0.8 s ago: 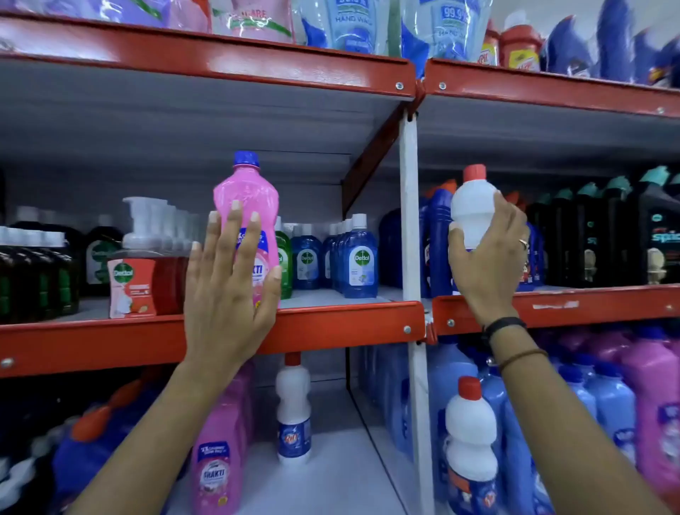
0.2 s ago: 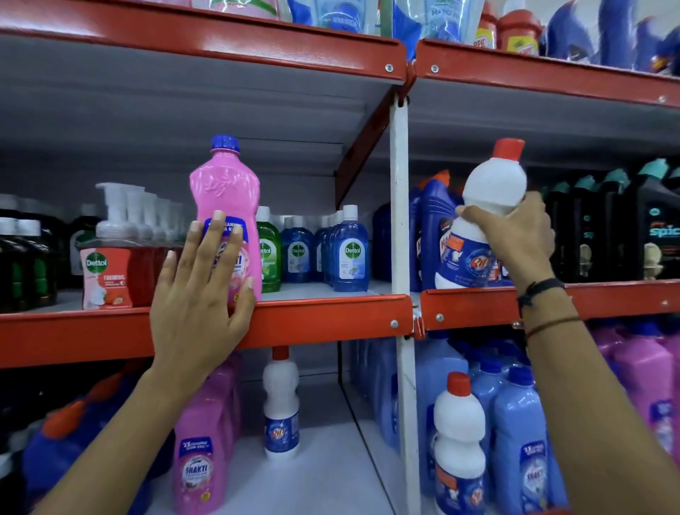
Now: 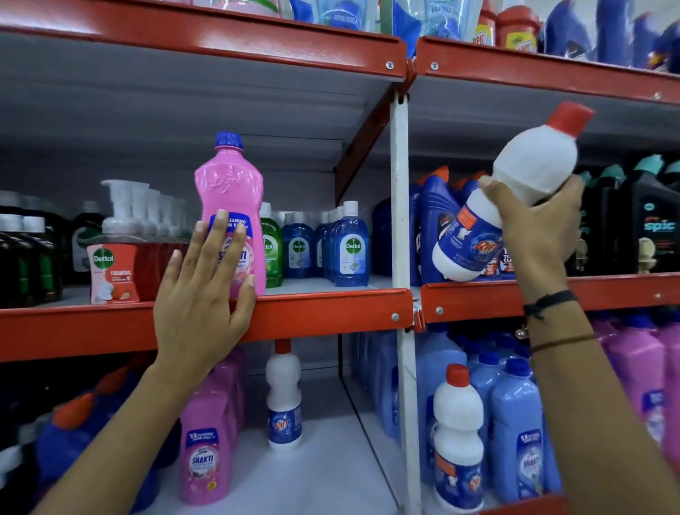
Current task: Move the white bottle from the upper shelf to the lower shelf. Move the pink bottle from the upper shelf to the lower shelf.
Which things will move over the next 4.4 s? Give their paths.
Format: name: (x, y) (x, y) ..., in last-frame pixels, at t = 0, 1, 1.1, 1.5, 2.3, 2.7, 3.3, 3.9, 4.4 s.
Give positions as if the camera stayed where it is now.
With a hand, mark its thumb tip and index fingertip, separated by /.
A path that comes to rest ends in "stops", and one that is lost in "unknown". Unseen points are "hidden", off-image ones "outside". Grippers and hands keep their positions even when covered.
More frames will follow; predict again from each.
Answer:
white bottle with red cap: (510, 193) (293, 425) (289, 423) (280, 415) stops
white bottle with red cap: (458, 439) (458, 439) (458, 439) (458, 439) (457, 431) (456, 436) (339, 438) (277, 452) (274, 453)
left hand: (245, 279)/(235, 226) (233, 299)/(227, 252) (235, 299)/(229, 253) (232, 298)/(227, 252) (231, 299)/(228, 254) (231, 298)/(227, 253) (232, 298)/(227, 253) (234, 298)/(227, 253) (199, 292)/(189, 245)
right hand: (486, 174)/(538, 178) (266, 424)/(312, 395) (265, 422)/(308, 398) (258, 414)/(298, 397) (441, 429)/(481, 404) (436, 438)/(473, 413) (313, 441)/(362, 407) (254, 449)/(303, 422) (274, 389)/(313, 368)

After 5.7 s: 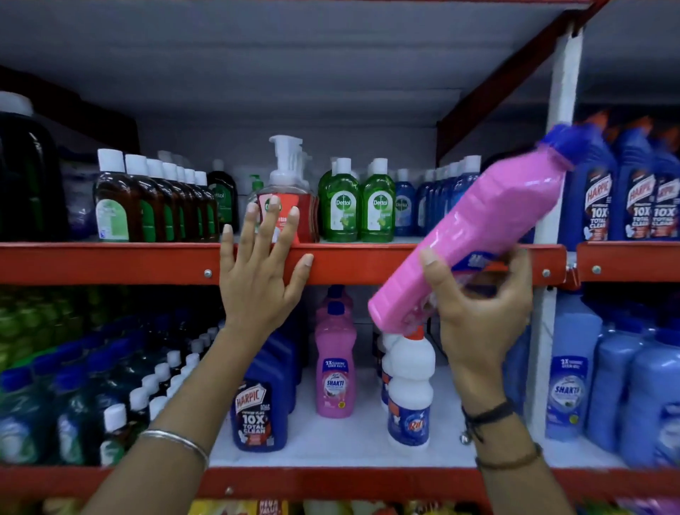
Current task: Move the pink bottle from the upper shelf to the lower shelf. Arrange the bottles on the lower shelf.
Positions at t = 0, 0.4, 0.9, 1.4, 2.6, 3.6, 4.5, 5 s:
pink bottle with blue cap: (478, 228) (355, 367) (334, 380) (331, 380) (337, 385) (337, 382) (330, 383) (330, 383)
left hand: (306, 251)/(290, 208) (304, 250)/(288, 209) (305, 250)/(291, 209) (304, 251)/(292, 209) (380, 394)/(402, 379) (319, 393)/(317, 364) (202, 400)/(229, 365) (197, 401)/(224, 373)
right hand: (432, 252)/(484, 235) (319, 384)/(373, 363) (306, 391)/(357, 377) (302, 393)/(356, 377) (473, 393)/(427, 389) (379, 396)/(354, 382) (303, 398)/(286, 385) (306, 396)/(283, 388)

